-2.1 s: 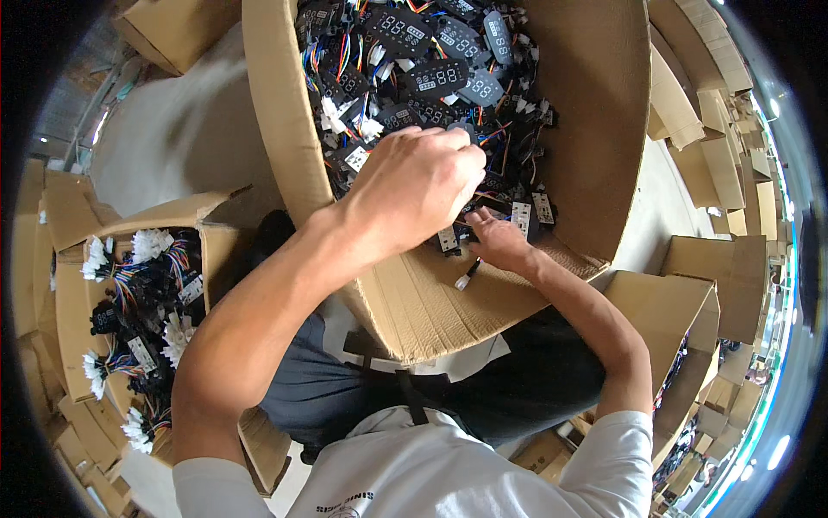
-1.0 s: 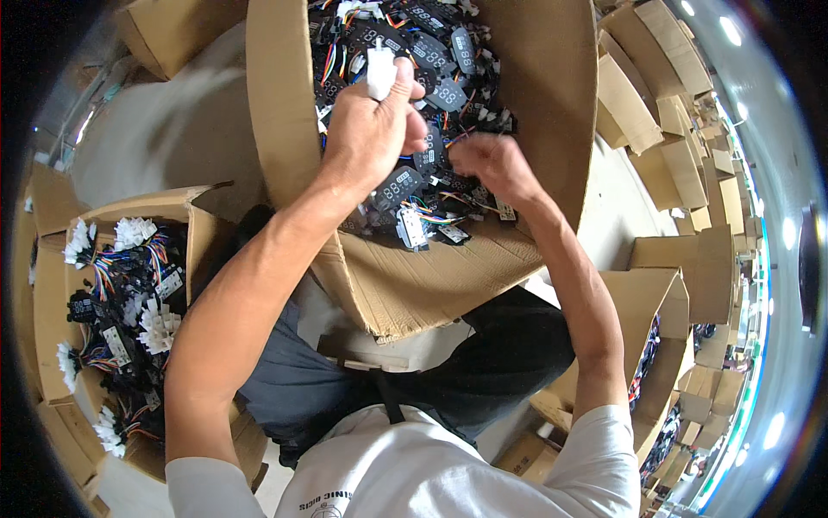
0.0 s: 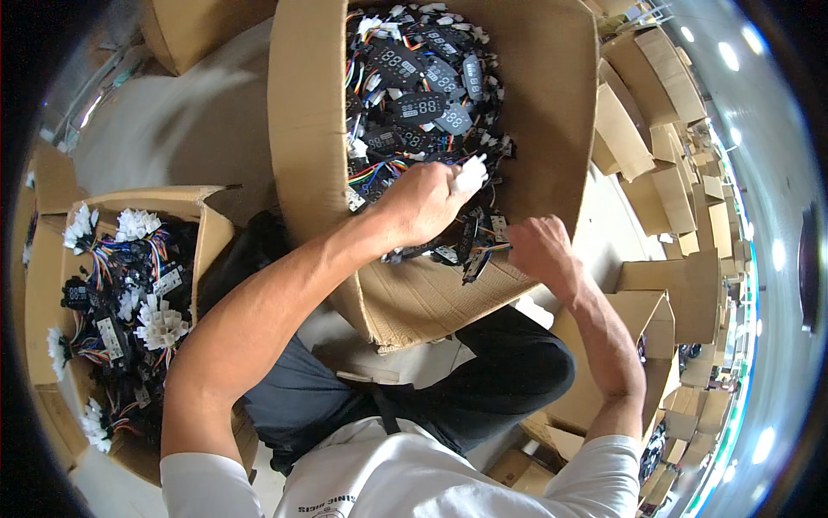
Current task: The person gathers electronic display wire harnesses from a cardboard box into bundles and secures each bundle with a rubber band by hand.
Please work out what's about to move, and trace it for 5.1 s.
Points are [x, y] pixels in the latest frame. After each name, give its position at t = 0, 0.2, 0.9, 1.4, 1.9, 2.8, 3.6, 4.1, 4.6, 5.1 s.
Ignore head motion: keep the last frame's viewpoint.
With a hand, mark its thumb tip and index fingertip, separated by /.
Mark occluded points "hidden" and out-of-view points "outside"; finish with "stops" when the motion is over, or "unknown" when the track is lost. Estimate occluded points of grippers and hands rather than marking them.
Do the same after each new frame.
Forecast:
bundle of display wire harnesses: [446, 201] [466, 227] [461, 223] [459, 216] [442, 249] [454, 290] [418, 172] [436, 245] [467, 304] [459, 289]
black display wire harness: [486, 253] [489, 244] [511, 223] [516, 212] hidden hidden hidden hidden hidden hidden
black display wire harness: hidden hidden hidden hidden hidden [484, 177] [485, 221] hidden hidden hidden
left hand: [472, 187]/[458, 196] [481, 220]/[471, 219] [460, 215]/[470, 216] [457, 209]/[454, 212] [487, 254]/[475, 257] [486, 301]/[482, 300] [445, 148]/[450, 164] [479, 232]/[490, 235] [510, 320]/[503, 315] [501, 310]/[496, 304]
right hand: [516, 247]/[520, 247] [525, 239]/[526, 230] [509, 243]/[512, 233] [528, 225]/[522, 210] [500, 161]/[483, 152] [480, 172]/[483, 183] [486, 214]/[517, 232] [402, 319]/[447, 305] [473, 164]/[475, 164] [372, 166]/[393, 167]

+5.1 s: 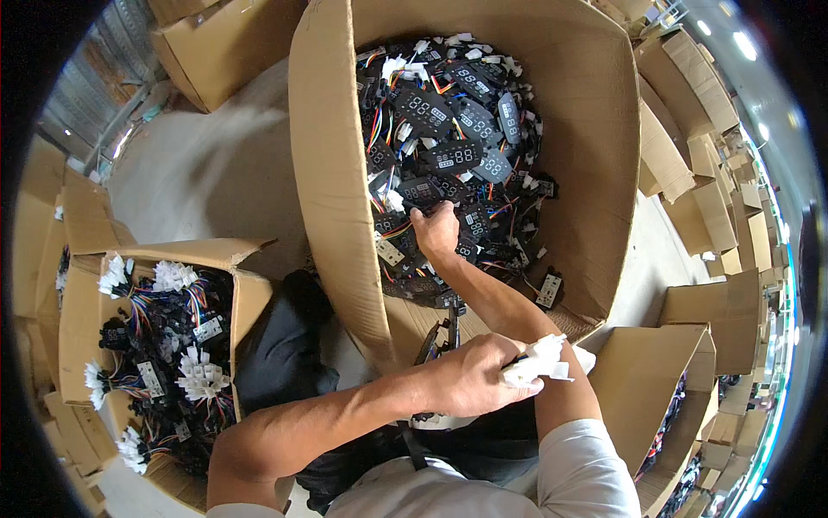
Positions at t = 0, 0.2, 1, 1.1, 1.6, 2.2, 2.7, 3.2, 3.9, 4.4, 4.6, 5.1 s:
bundle of display wire harnesses: [498, 363] [500, 366] [484, 291] [473, 279] [506, 449] [513, 420] [497, 410] [495, 397] [501, 400] [503, 334] [497, 293] [486, 308]
black display wire harness: hidden hidden hidden hidden hidden hidden hidden [474, 227] [465, 254] [577, 260] [574, 280] hidden
left hand: [539, 387]/[535, 377] [542, 390]/[539, 378] [525, 284]/[521, 257] [514, 266]/[511, 253] [514, 484]/[522, 474] [526, 454]/[529, 444] [532, 437]/[537, 428] [535, 422]/[538, 413] [543, 425]/[542, 413] [530, 332]/[536, 315] [518, 295]/[526, 271] [527, 315]/[524, 291]
right hand: [415, 213]/[436, 213] [420, 218]/[437, 218] [494, 291]/[508, 282] [493, 292]/[502, 273] [464, 257]/[464, 257] [445, 254]/[448, 245] [434, 261]/[438, 259] [462, 242]/[468, 253] [457, 273]/[469, 272] [567, 228]/[567, 228] [555, 274]/[556, 266] [511, 334]/[507, 320]

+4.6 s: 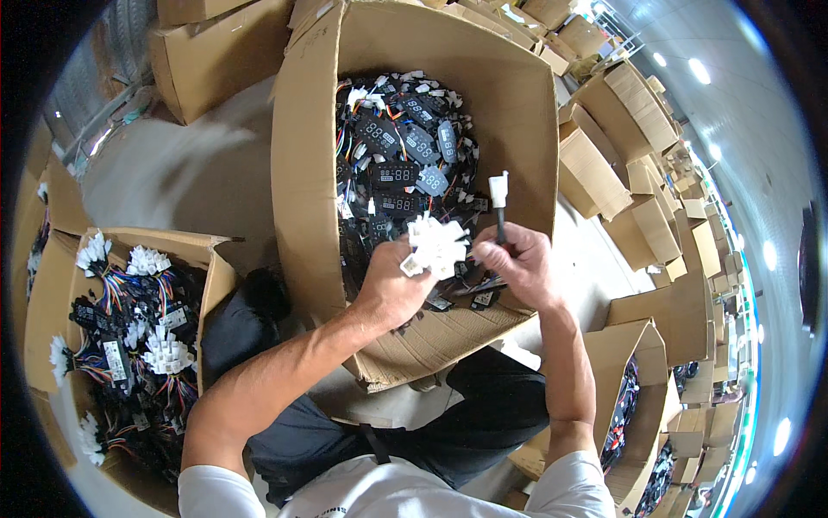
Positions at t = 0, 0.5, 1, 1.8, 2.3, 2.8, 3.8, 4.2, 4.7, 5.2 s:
bundle of display wire harnesses: [430, 262] [422, 277] [458, 377] [437, 350] [412, 280] [406, 262] [444, 350] [427, 330] [427, 310] [401, 270]
black display wire harness: hidden hidden [351, 211] [329, 209] [494, 267] [470, 293] hidden hidden hidden hidden
black display wire harness: hidden hidden hidden hidden hidden hidden [350, 218] [347, 213] [474, 214] [473, 258]
left hand: [447, 262]/[452, 244] [455, 277]/[452, 260] [469, 400]/[486, 379] [448, 387]/[470, 364] [433, 281]/[438, 263] [425, 252]/[428, 237] [474, 377]/[490, 356] [454, 367]/[470, 338] [453, 312]/[458, 294] [431, 255]/[428, 238]
right hand: [477, 246]/[479, 244] [445, 300]/[441, 291] [372, 234]/[374, 223] [330, 217]/[334, 220] [490, 255]/[491, 262] [467, 282]/[470, 279] [399, 235]/[400, 241] [336, 224]/[346, 210] [452, 226]/[461, 230] [459, 271]/[476, 274]

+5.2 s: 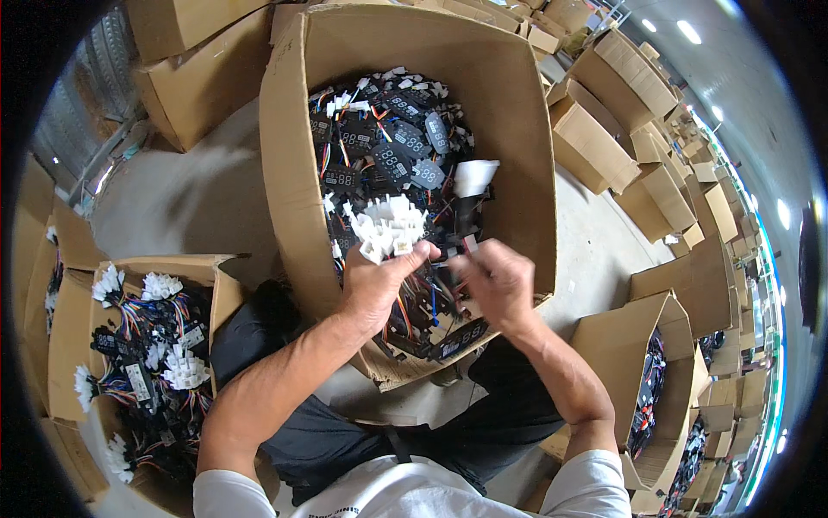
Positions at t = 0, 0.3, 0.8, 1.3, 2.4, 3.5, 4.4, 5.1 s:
bundle of display wire harnesses: [399, 265] [386, 243] [417, 280] [433, 315] [428, 329] [425, 279] [417, 287] [458, 410]
black display wire harness: [466, 246] [488, 234] hidden hidden hidden hidden hidden hidden
black display wire harness: hidden hidden hidden hidden [386, 239] [481, 266] [461, 298] hidden
left hand: [428, 247]/[423, 231] [408, 224]/[405, 211] [439, 267]/[441, 244] [468, 338]/[477, 317] [462, 359]/[471, 341] [444, 285]/[445, 248] [440, 270]/[442, 249] [475, 448]/[490, 432]
right hand: [458, 261]/[476, 262] [502, 227]/[502, 209] [437, 301]/[430, 281] [481, 233]/[477, 234] [383, 220]/[384, 224] [468, 256]/[466, 248] [453, 274]/[457, 266] [448, 274]/[446, 270]

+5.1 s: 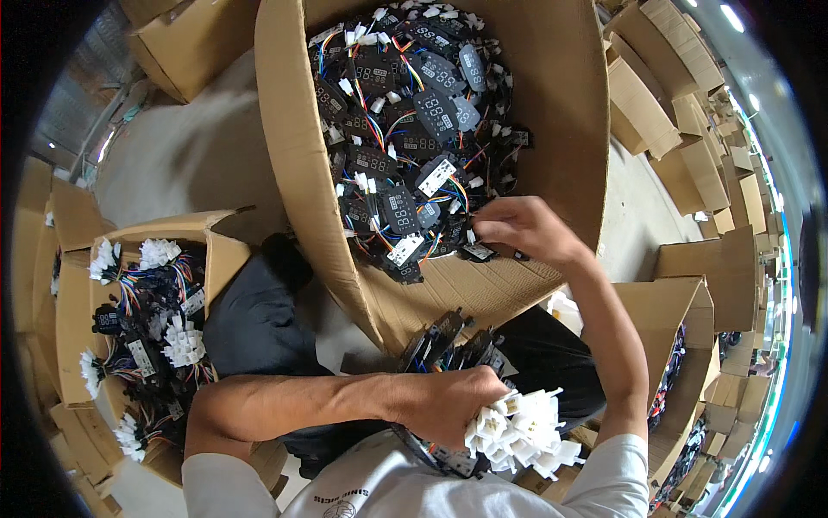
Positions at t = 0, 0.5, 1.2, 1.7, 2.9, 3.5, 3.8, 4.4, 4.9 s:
bundle of display wire harnesses: [485, 404] [476, 389] [481, 345] [456, 289] [447, 297] [435, 279] [444, 269] [434, 254] [347, 214]
black display wire harness: hidden [380, 194] [559, 148] [524, 147] hidden hidden hidden hidden hidden
black display wire harness: hidden hidden [590, 253] [555, 229] [543, 218] [500, 212] [485, 210] [521, 223] [424, 249]
left hand: [498, 451]/[517, 433] [483, 434]/[500, 422] [501, 372]/[531, 347] [489, 287]/[489, 255] [476, 274]/[470, 263] [468, 278]/[468, 260] [470, 259]/[466, 250] [453, 217]/[446, 199] [251, 117]/[264, 134]
right hand: [485, 236]/[482, 229] [377, 207]/[387, 207] [605, 174]/[588, 150] [553, 211]/[546, 169] [542, 177]/[535, 195] [466, 224]/[464, 228] [469, 215]/[468, 218] [531, 217]/[515, 197] [457, 255]/[455, 251]

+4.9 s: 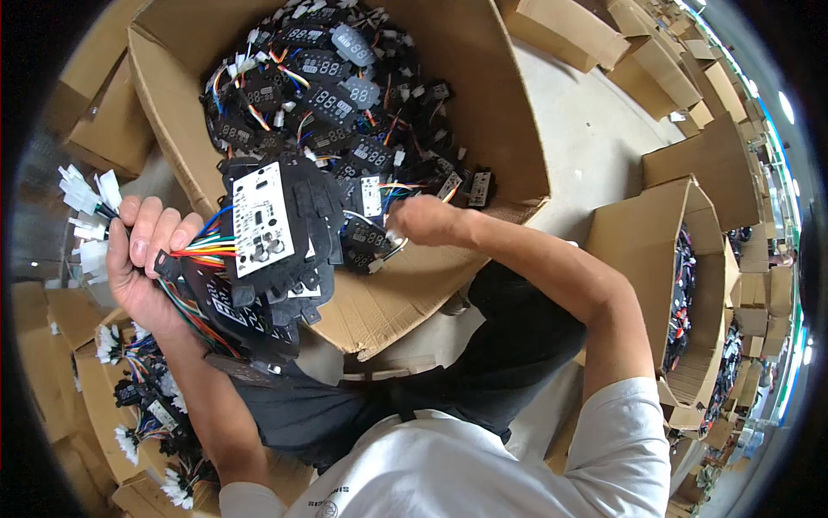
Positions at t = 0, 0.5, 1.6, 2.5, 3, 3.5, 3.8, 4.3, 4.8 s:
bundle of display wire harnesses: [213, 253] [237, 248] [204, 358] [210, 376] [221, 364] [199, 368] [208, 357] [357, 272] [397, 338]
black display wire harness: [378, 236] [422, 165] [364, 238] [364, 238] [364, 238] hidden hidden hidden hidden
black display wire harness: hidden hidden hidden [318, 224] [318, 224] [350, 233] [358, 223] [467, 453] outside
left hand: [118, 220]/[128, 228] [198, 208]/[217, 185] [119, 338]/[122, 313] [156, 414]/[133, 372] [173, 403]/[147, 364] [168, 405]/[145, 357] [164, 354]/[183, 338] [378, 248]/[373, 217] [426, 317]/[410, 269]
right hand: [404, 232]/[401, 228] [399, 148]/[409, 142] [365, 180]/[379, 178] [387, 196]/[386, 187] [312, 214]/[311, 208] [396, 238]/[407, 231] [379, 193]/[390, 184] [445, 275]/[450, 241] [484, 367]/[457, 273]

